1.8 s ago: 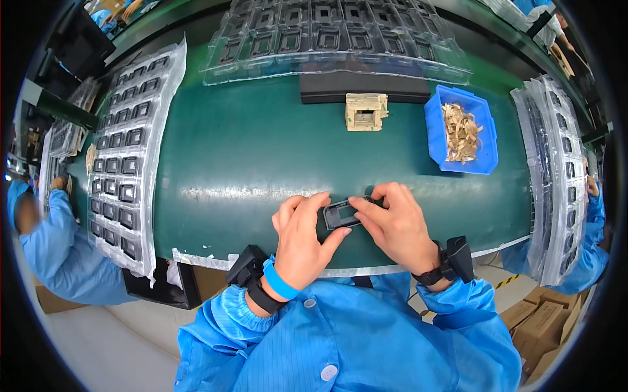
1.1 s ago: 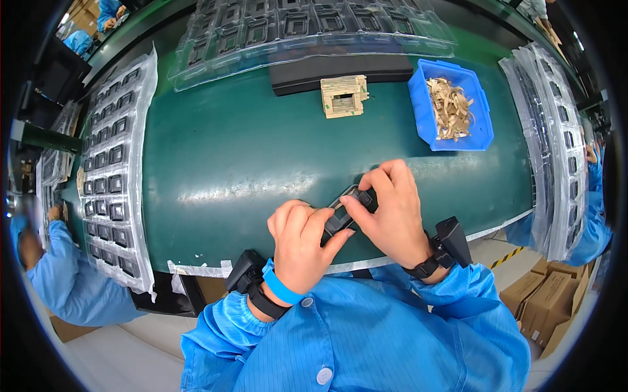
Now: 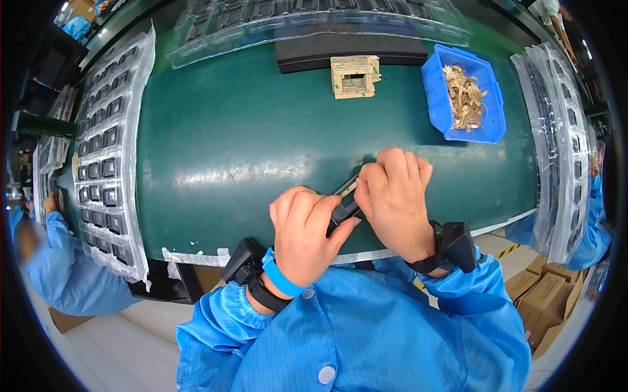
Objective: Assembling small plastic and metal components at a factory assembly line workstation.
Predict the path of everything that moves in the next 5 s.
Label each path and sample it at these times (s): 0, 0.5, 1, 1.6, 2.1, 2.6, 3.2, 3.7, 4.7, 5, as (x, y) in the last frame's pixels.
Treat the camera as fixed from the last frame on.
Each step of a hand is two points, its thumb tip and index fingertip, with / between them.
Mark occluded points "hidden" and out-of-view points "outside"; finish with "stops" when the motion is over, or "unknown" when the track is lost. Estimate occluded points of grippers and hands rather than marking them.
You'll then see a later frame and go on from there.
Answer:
black plastic housing with window: (346, 203) (346, 197) (345, 197) (345, 193) (343, 194) (345, 190) (345, 187) (356, 165) hidden hidden
small tan backing paper strip: (348, 188) (345, 198) (471, 98) hidden hidden hidden hidden hidden hidden hidden
left hand: (349, 226)/(339, 204) (348, 224)/(336, 186) (332, 221)/(309, 171) (338, 216)/(304, 158) (338, 218)/(308, 159) (334, 215)/(306, 165) (333, 212)/(306, 164) (333, 219)/(298, 172) (333, 209)/(316, 179) (343, 207)/(327, 173)
right hand: (366, 187)/(369, 185) (356, 209)/(360, 204) (479, 105)/(479, 106) (365, 203)/(339, 193) (367, 192)/(338, 193) (388, 193)/(358, 187) (365, 180)/(363, 165) (373, 163)/(381, 160) outside outside/(428, 0)

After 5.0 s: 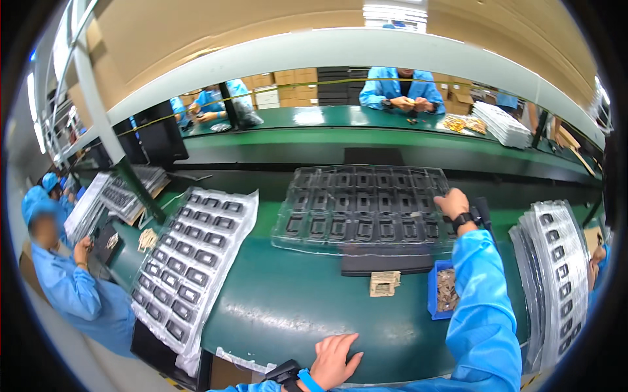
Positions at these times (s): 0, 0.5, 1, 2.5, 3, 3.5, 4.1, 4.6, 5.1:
black plastic housing with window: hidden (384, 329) (367, 333) stops
left hand: (361, 358)/(354, 337) (365, 356)/(355, 328) (360, 348)/(355, 317) (359, 350)/(355, 320) (353, 326)/(356, 314) (372, 313)/(363, 297) (361, 299)/(356, 297) (372, 299)/(374, 303) (369, 313)/(369, 311)
right hand: (436, 203)/(446, 203) (390, 331)/(391, 320) (373, 320)/(375, 314) (375, 315)/(377, 310) (367, 316)/(378, 313) (386, 305)/(387, 303) (390, 303)/(390, 300) (380, 311)/(385, 306) (377, 315)/(379, 310)

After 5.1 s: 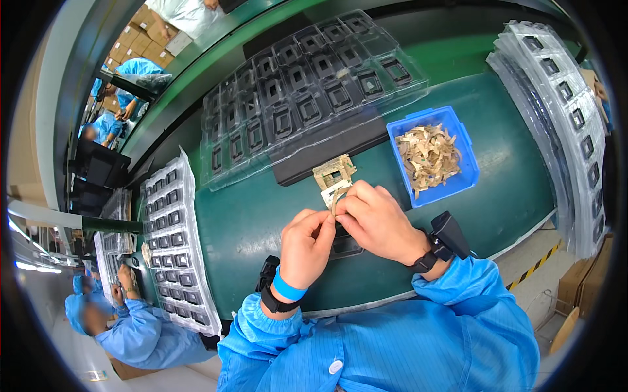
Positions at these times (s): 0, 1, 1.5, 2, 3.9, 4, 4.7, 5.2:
U-shaped adhesive strip: (336, 203) (358, 196) (395, 201) (408, 178) (354, 242) (354, 243) (350, 247) (351, 247)
left hand: (332, 222)/(333, 219) (343, 223)/(350, 226) (375, 218)/(375, 216) (405, 206)/(403, 205) (337, 267)/(322, 236) (338, 267)/(322, 237) (342, 268)/(338, 259) (343, 268)/(339, 259)
right hand: (342, 222)/(342, 216) (443, 166)/(438, 158) (414, 205)/(408, 208) (417, 216)/(421, 201) (369, 242)/(371, 241) (368, 243)/(370, 242) (363, 246)/(366, 246) (364, 248)/(367, 247)

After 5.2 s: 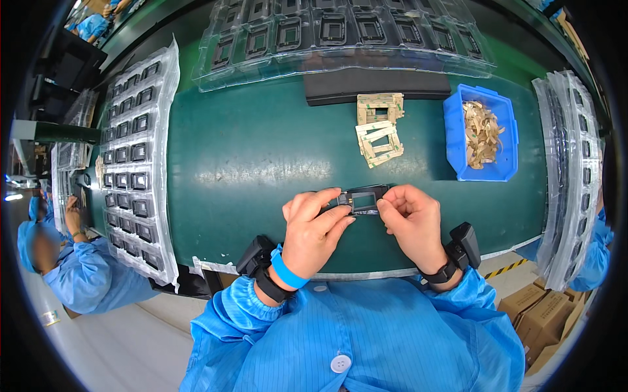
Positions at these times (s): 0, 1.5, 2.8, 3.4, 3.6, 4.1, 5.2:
left hand: (347, 225)/(347, 212) (345, 223)/(350, 200) (352, 185)/(358, 171) (358, 187)/(359, 178) (357, 181)/(359, 172) (369, 225)/(364, 216) (344, 234)/(355, 222)
right hand: (380, 206)/(382, 206) (379, 207)/(384, 205) (380, 194)/(378, 182) (376, 190)/(379, 187) (378, 184)/(382, 185) (375, 196)/(383, 198) (371, 199)/(369, 190)

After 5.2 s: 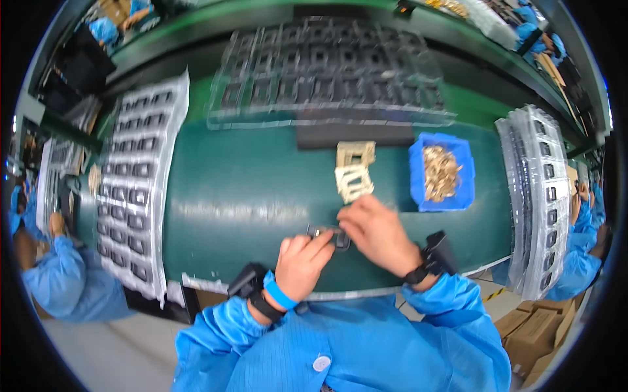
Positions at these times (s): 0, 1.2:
right hand: (345, 230)/(343, 222) (332, 236)/(326, 227)

